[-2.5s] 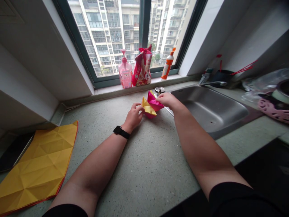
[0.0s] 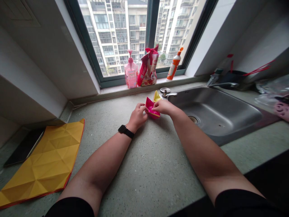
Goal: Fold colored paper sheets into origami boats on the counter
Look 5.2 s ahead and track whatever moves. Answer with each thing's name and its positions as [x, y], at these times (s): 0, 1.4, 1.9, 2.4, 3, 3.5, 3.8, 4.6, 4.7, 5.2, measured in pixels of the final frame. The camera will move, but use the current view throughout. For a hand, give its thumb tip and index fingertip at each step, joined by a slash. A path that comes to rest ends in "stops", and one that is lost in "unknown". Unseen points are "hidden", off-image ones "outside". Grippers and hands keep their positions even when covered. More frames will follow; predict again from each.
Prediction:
left hand: [146, 113]/[148, 113] [147, 113]/[148, 112] [148, 112]/[148, 110] [136, 108]/[132, 104] [66, 144]/[68, 142] [64, 192]/[66, 181] [59, 191]/[60, 186] stops
right hand: [153, 111]/[155, 113] [154, 98]/[154, 100] [144, 96]/[140, 98] [136, 109]/[134, 111] [137, 113]/[136, 113] [131, 121]/[130, 120] stops

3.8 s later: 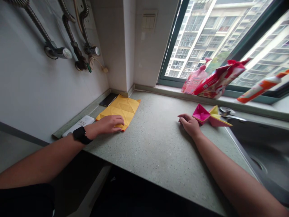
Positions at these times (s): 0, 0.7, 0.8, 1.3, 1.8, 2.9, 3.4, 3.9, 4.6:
creased yellow paper sheet: [120, 110] [120, 110] [120, 110] [120, 110] [121, 110] [162, 107] [163, 123] [163, 125] [162, 128]
left hand: [122, 130]/[123, 128] [122, 130]/[122, 129] [122, 130]/[122, 129] [123, 130]/[122, 130] [123, 127]/[123, 128] [177, 121]/[171, 122] [174, 141]/[176, 139] [169, 149]/[176, 153] [170, 160]/[178, 154]
right hand: [179, 118]/[178, 118] [181, 118]/[179, 118] [180, 118]/[179, 118] [180, 118]/[179, 118] [180, 118]/[178, 118] [182, 112]/[177, 115] [178, 119]/[178, 114] [174, 121]/[171, 119] [151, 120]/[147, 111]

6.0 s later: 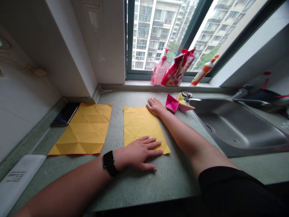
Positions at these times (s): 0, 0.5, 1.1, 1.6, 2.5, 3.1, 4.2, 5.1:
creased yellow paper sheet: [143, 127] [144, 130] [141, 127] [142, 127] [144, 130] [144, 130] [147, 121] [140, 121]
left hand: [157, 173]/[164, 154] [147, 138]/[151, 129] [156, 164]/[162, 149] [158, 149]/[160, 137] [144, 164]/[147, 148] [123, 140]/[130, 142] [130, 122]/[126, 126] [133, 134]/[140, 130]
right hand: [146, 106]/[147, 99] [146, 121]/[140, 118] [144, 120]/[139, 118] [146, 114]/[140, 117] [147, 118]/[141, 118] [148, 119]/[142, 118] [156, 109]/[147, 115] [152, 115]/[152, 104]

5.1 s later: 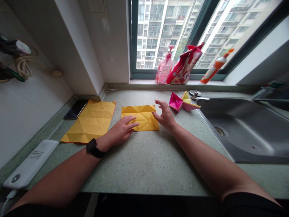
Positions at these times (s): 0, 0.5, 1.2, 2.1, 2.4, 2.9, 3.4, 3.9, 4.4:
left hand: [133, 130]/[140, 126] [136, 136]/[141, 133] [133, 137]/[133, 136] [136, 139]/[138, 133] [137, 139]/[139, 135] [136, 138]/[140, 136] [135, 138]/[138, 136] [136, 138]/[139, 135] [134, 135]/[135, 136]
right hand: [152, 113]/[153, 101] [142, 128]/[138, 129] [141, 129]/[138, 129] [142, 128]/[138, 127] [140, 130]/[137, 125] [141, 131]/[138, 123] [153, 131]/[147, 115] [154, 120]/[150, 111] [143, 128]/[139, 127]

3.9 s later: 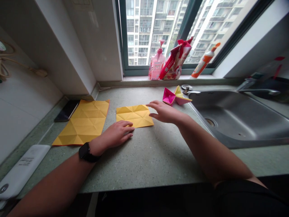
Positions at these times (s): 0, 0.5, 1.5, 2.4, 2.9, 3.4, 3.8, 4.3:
left hand: [132, 135]/[135, 132] [130, 133]/[131, 133] [129, 132]/[130, 125] [130, 129]/[130, 128] [124, 120]/[124, 123] [128, 124]/[125, 123] [126, 125]/[127, 125] [126, 127]/[126, 128]
right hand: [149, 116]/[144, 107] [139, 125]/[135, 124] [138, 132]/[131, 119] [136, 124]/[135, 126] [155, 124]/[145, 109] [152, 117]/[146, 117] [150, 123]/[142, 121] [149, 124]/[144, 125]

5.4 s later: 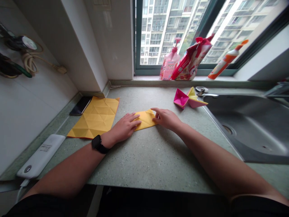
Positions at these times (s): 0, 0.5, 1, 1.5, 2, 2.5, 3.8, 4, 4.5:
left hand: [136, 127]/[142, 125] [137, 129]/[144, 129] [137, 129]/[144, 131] [137, 129]/[143, 131] [135, 130]/[146, 130] [132, 131]/[142, 133] [136, 129]/[136, 120] [136, 130]/[136, 118] [134, 127]/[137, 117]
right hand: [154, 119]/[150, 110] [149, 127]/[145, 129] [149, 131]/[146, 132] [161, 125]/[162, 127] [152, 125]/[146, 126] [153, 128]/[144, 129] [159, 126]/[161, 129] [159, 121]/[159, 123] [151, 130]/[146, 130]

